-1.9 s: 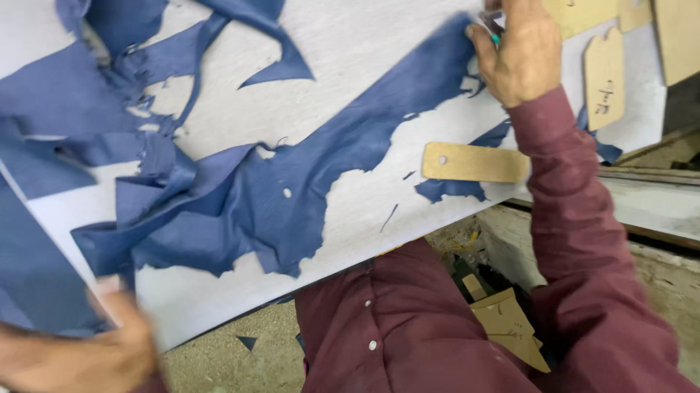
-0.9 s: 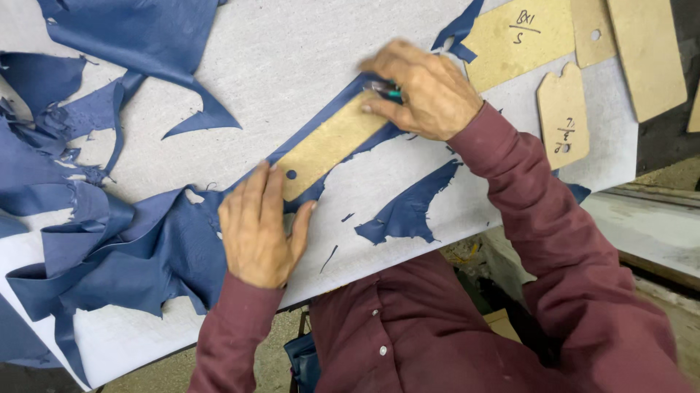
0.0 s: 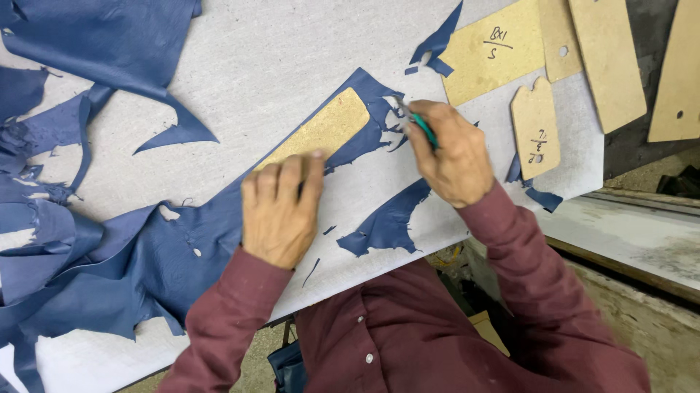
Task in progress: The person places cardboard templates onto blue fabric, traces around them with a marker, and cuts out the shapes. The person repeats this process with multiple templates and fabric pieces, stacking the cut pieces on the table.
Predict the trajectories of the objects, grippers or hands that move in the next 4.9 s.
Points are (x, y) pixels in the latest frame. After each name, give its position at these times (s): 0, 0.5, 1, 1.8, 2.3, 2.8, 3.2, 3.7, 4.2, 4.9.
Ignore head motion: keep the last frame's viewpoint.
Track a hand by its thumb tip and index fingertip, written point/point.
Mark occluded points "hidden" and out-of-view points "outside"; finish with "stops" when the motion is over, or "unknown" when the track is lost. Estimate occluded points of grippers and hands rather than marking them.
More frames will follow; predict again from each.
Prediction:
teal utility knife: (419, 123) (397, 142) (395, 139) (392, 133) (383, 116) (350, 171) (318, 223) outside hidden hidden
narrow cardboard template: (312, 140) (311, 139) (323, 138) (318, 142) (364, 210) (358, 250) outside outside (375, 177) (457, 82)
large ragged blue leather piece: (170, 262) (170, 262) (170, 262) (170, 262) (170, 262) (170, 262) (170, 262) (170, 262) (146, 281) (161, 264)
narrow blue leather strip: hidden hidden hidden hidden (304, 148) (291, 211) (278, 271) outside outside outside
left hand: (306, 183)/(311, 150) (310, 172)/(336, 140) (322, 121)/(367, 107) (307, 133)/(353, 111) (412, 242)/(376, 181) (411, 218)/(368, 164) (255, 312)/(259, 293) outside/(26, 355) (223, 291)/(193, 271) (236, 269)/(197, 259)
right hand: (408, 123)/(413, 102) (410, 144)/(405, 129) (273, 199)/(271, 186) (347, 172)/(334, 165) (376, 128)/(372, 94) (361, 59)/(364, 42) (302, 240)/(283, 219) outside (373, 173)/(370, 142) (433, 121)/(439, 83)

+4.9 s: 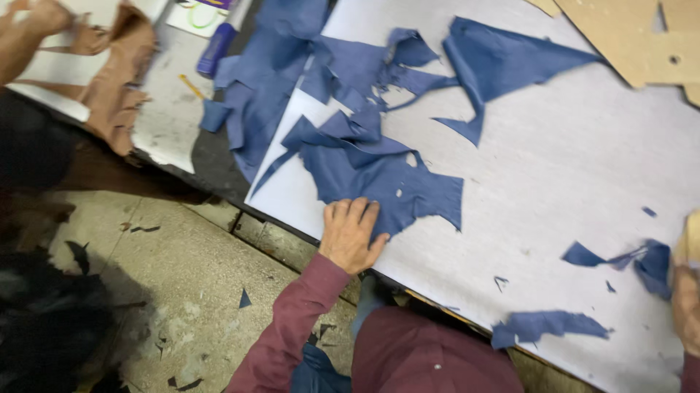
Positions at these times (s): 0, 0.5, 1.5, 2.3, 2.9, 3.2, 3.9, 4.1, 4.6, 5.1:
teal utility knife: hidden (481, 279) (556, 275) (451, 281) (571, 215) (557, 220) (545, 353) (673, 351) (565, 284) (557, 260)
narrow cardboard template: (689, 251) outside stops
large ragged blue leather piece: (377, 180) (374, 177) (501, 177) (454, 202) (448, 204) (475, 202) (489, 202) (485, 198) stops
small jagged blue leather scrap: (547, 325) (547, 325) (547, 325) (547, 325) (547, 325) (547, 325) (543, 339) outside outside outside
left hand: (381, 231)/(373, 202) (399, 234)/(398, 230) (417, 190)/(430, 154) (337, 169)/(350, 166) (443, 139)/(442, 126) (437, 185)/(440, 138) (473, 250)/(505, 199) (483, 261)/(501, 193) (481, 300)/(506, 226) (519, 255)/(545, 196)
right hand: (622, 272)/(655, 250) (466, 261)/(484, 249) (555, 252)/(592, 247) (444, 273)/(454, 272) (555, 209)/(571, 219) (563, 205)/(577, 207) (553, 349)/(559, 334) (648, 313)/(672, 318) (556, 267)/(572, 274) (551, 251)/(569, 220)

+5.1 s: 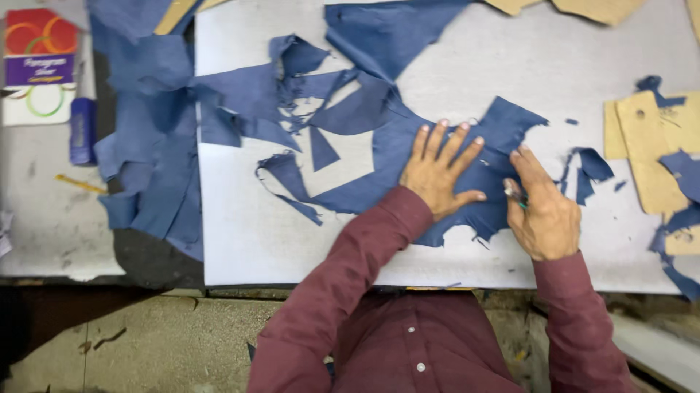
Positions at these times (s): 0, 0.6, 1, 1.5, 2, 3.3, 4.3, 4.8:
teal utility knife: (517, 195) (505, 242) (533, 297) outside hidden (507, 258) (529, 145) (577, 193)
wide cardboard template: hidden outside outside outside outside (438, 191) (432, 193) (426, 193)
large ragged blue leather piece: (443, 169) (443, 169) (443, 169) (443, 169) (443, 169) (443, 169) (436, 160) (428, 153)
left hand: (483, 202)/(481, 141) (395, 243)/(368, 189) (347, 265)/(337, 211) (390, 236)/(372, 189) (369, 245)/(325, 208) (361, 235)/(358, 210) (438, 247)/(419, 204) (388, 236)/(379, 208)
right hand: (509, 189)/(512, 156) (463, 229)/(475, 185) (527, 286)/(548, 269) outside outside (505, 255)/(500, 215) (519, 143)/(529, 134) (575, 183)/(574, 174)

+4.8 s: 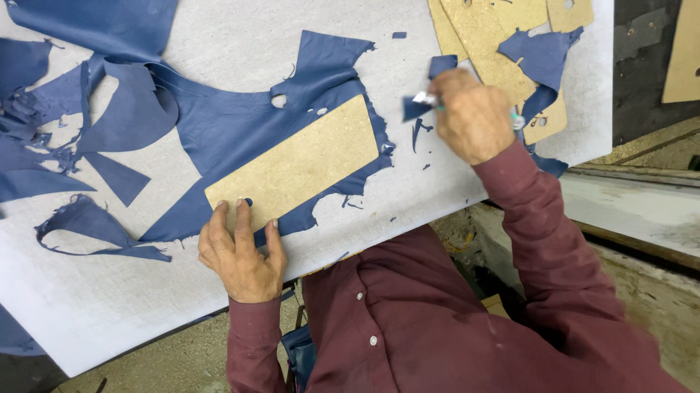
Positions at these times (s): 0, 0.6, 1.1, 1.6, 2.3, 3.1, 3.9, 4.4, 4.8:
teal utility knife: (443, 105) (403, 146) (401, 164) (418, 140) (456, 133) (426, 202) (490, 41) (458, 129) (436, 190)
wide cardboard template: (292, 164) (303, 164) (297, 167) (306, 160) (306, 164) (311, 153) (304, 171) (329, 155) (349, 148)
left hand: (275, 223)/(247, 201) (251, 243)/(221, 233) (241, 244)/(205, 232) (201, 241)/(177, 223) (242, 189)/(291, 163) (311, 163)/(337, 130) (366, 257)/(317, 189) (304, 141)/(349, 123) (341, 136)/(349, 116)
right hand: (439, 95)/(434, 86) (391, 146)/(383, 124) (393, 162)/(382, 137) (422, 150)/(402, 119) (405, 149)/(394, 144) (431, 189)/(425, 172) (438, 72)/(422, 68) (257, 219)/(254, 207) (236, 219)/(231, 208)

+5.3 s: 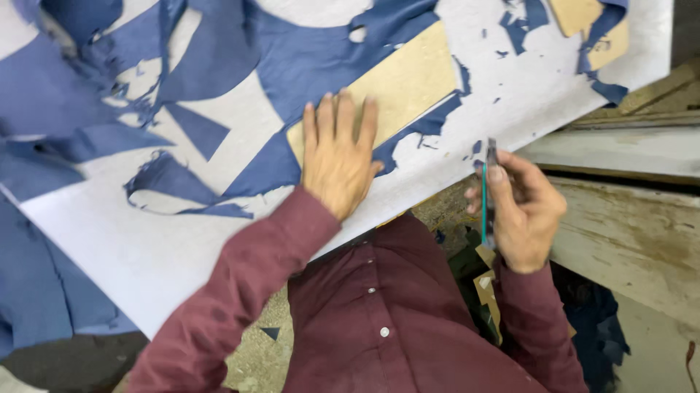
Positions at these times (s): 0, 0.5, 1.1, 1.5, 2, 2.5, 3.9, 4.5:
teal utility knife: (488, 196) (447, 147) (581, 104) (612, 86) (400, 131) (416, 200) (522, 96) (403, 147)
wide cardboard template: (377, 98) (392, 182) (537, 59) (541, 24) (296, 228) outside stops
large ragged blue leather piece: (328, 60) (328, 60) (328, 60) (328, 60) (328, 60) (328, 60) (415, 116) (403, 108)
wide blue leather rectangle: hidden (358, 112) (355, 114) (302, 173) (256, 223) outside outside outside
left hand: (372, 161)/(380, 104) (375, 231)/(366, 171) (304, 150)/(267, 148) (252, 192)/(231, 192) (231, 271)/(220, 245) (43, 272)/outside (318, 184)/(300, 156) (148, 113)/(51, 83)
right hand: (489, 174)/(491, 155) (421, 178)/(408, 132) (552, 103)/(558, 90) (562, 88)/(568, 66) (370, 158)/(360, 132) (388, 177)/(386, 160) (499, 92)/(502, 92) (375, 151)/(389, 109)

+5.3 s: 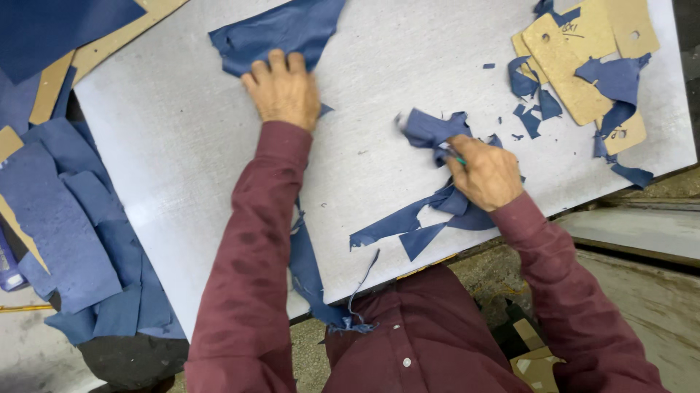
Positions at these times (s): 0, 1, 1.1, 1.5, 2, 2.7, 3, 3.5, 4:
teal utility knife: (456, 157) (473, 181) (474, 184) (482, 194) (442, 174) (368, 220) (490, 148) (508, 202) (504, 208)
large ragged blue leather piece: (448, 153) (504, 132) stops
triangular blue leather piece: (279, 35) (70, 46) (175, 38) (377, 142) (375, 141) (377, 143) (388, 136) stops
left hand: (307, 76)/(292, 53) (67, 61)/(86, 37) (110, 84)/(127, 54) (318, 217)/(319, 206) (302, 187)/(284, 174) (247, 201)/(227, 180) (388, 184)/(362, 136) (428, 180)/(400, 118) (352, 211)/(293, 173)

